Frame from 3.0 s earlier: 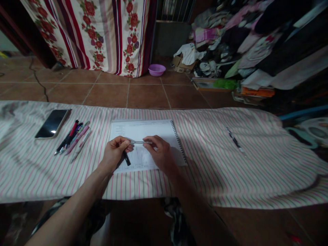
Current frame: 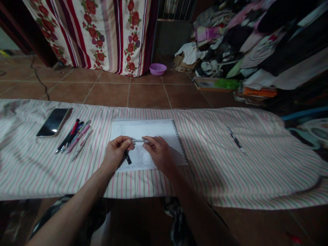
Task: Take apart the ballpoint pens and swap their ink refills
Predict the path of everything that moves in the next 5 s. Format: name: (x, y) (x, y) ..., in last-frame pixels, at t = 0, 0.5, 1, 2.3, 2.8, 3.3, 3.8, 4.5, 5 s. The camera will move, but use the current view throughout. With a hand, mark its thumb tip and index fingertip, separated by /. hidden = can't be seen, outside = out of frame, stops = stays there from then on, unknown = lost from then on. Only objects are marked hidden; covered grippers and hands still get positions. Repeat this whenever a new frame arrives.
black pen barrel: (128, 157) (127, 155) (129, 151) (121, 138) (127, 139) (133, 142) (136, 143) stops
thin ink refill: (139, 141) (138, 138) (143, 134) (138, 138) (140, 140) (143, 142) (142, 142) hidden hidden
left hand: (132, 141)/(132, 141) (126, 137)/(128, 131) (126, 145)/(133, 142) (116, 141)/(121, 135) (121, 143)/(127, 136) (131, 146)/(134, 140) (135, 147)/(138, 143) (134, 146)/(138, 142) (136, 145)/(140, 140)
right hand: (145, 144)/(142, 141) (148, 141)/(145, 140) (151, 137)/(150, 135) (149, 141)/(146, 139) (149, 142)/(145, 139) (149, 142)/(147, 138) (146, 143)/(142, 140) (146, 141)/(143, 141) (143, 142)/(141, 141)

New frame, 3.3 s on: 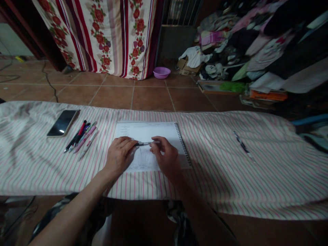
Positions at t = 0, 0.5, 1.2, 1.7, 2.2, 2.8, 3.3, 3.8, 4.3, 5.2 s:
black pen barrel: (137, 143) (141, 145) (142, 145) (142, 145) (143, 136) (137, 141) (136, 140) (133, 139) stops
left hand: (135, 147)/(138, 142) (139, 148)/(142, 144) (139, 148)/(142, 144) (140, 147)/(144, 142) (144, 145)/(146, 144) (134, 138)/(136, 139) (137, 137)/(138, 140) (135, 136)/(138, 140) (133, 135)/(135, 138) (131, 137)/(132, 138)
right hand: (153, 144)/(151, 140) (150, 145)/(146, 142) (151, 143)/(147, 143) (147, 144)/(145, 143) (155, 138)/(154, 138) (148, 142)/(144, 142) (146, 143)/(146, 144) (146, 143)/(144, 144) (146, 142)/(143, 142) (145, 144)/(147, 144)

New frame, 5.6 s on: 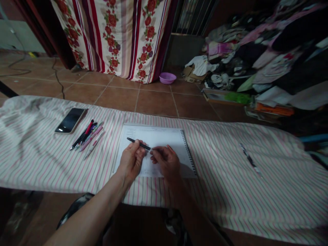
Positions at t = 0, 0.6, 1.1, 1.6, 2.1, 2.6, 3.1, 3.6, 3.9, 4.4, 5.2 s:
black pen barrel: (139, 144) (139, 143) (140, 143) (141, 143) (142, 142) (142, 142) (145, 142) (144, 144) stops
left hand: (138, 142)/(141, 143) (138, 142)/(140, 141) (138, 143)/(142, 139) (141, 143)/(144, 138) (141, 142)/(142, 139) (141, 141)/(142, 139) (144, 141)/(146, 138) (147, 142)/(146, 142) (147, 143)/(145, 143) (146, 145)/(144, 144) (150, 144)/(149, 145)
right hand: (154, 150)/(153, 150) (152, 152)/(152, 151) (153, 152)/(153, 150) (156, 150)/(155, 153) (154, 152)/(155, 153) (154, 153)/(154, 155) (158, 149)/(157, 156) (155, 150)/(155, 158) (155, 152)/(153, 156) (153, 153)/(150, 155) (159, 154)/(154, 153)

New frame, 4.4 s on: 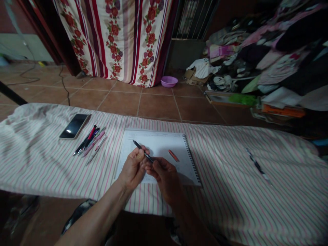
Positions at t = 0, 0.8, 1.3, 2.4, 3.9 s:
right hand: (153, 159)/(150, 160) (159, 160)/(154, 159) (155, 154)/(157, 157) (153, 158)/(153, 162) (157, 161)/(157, 161)

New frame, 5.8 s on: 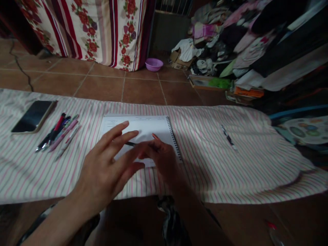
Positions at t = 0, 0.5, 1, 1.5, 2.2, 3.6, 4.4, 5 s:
black pen barrel: (134, 144) (138, 150) (141, 145) (131, 142) (129, 142) (134, 145) stops
small orange pen cap: (156, 138) (156, 138) (156, 138) (157, 136) (147, 141) stops
left hand: (117, 185)/(118, 166) (138, 154)/(144, 146) (138, 152)/(144, 145) (130, 145)/(133, 141) (127, 144)/(131, 141) (132, 147)/(136, 143) stops
right hand: (141, 146)/(141, 147) (143, 149)/(139, 148) (145, 143)/(145, 144) (156, 136)/(158, 137) (150, 142)/(146, 139) (148, 142)/(143, 140) (147, 143)/(141, 141) (150, 141)/(145, 140)

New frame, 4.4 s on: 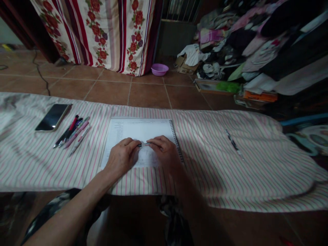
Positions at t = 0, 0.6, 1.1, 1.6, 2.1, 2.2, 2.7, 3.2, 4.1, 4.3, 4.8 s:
black pen barrel: (139, 145) (139, 144) (139, 144) (139, 145) (138, 144) (138, 143) (138, 144) (139, 145) (138, 145) (136, 142) (137, 136)
small orange pen cap: (148, 143) (148, 143) (147, 143) (148, 144) (148, 143) (148, 142) (150, 137) (153, 137) (147, 142) hidden hidden
left hand: (138, 148)/(142, 144) (137, 146)/(140, 143) (136, 147)/(140, 143) (137, 147)/(141, 144) (136, 146)/(139, 143) (136, 146)/(139, 143) (136, 146)/(140, 144) (136, 147)/(140, 144) (138, 147)/(142, 141) (141, 146)/(144, 137) (138, 140)/(140, 140)
right hand: (150, 144)/(145, 142) (154, 143)/(149, 141) (152, 144)/(147, 141) (152, 144)/(147, 142) (153, 143)/(148, 141) (152, 143)/(149, 140) (151, 138)/(149, 136) (153, 137)/(153, 137) (140, 144)/(144, 147) (143, 141)/(147, 144) (150, 136)/(151, 142)

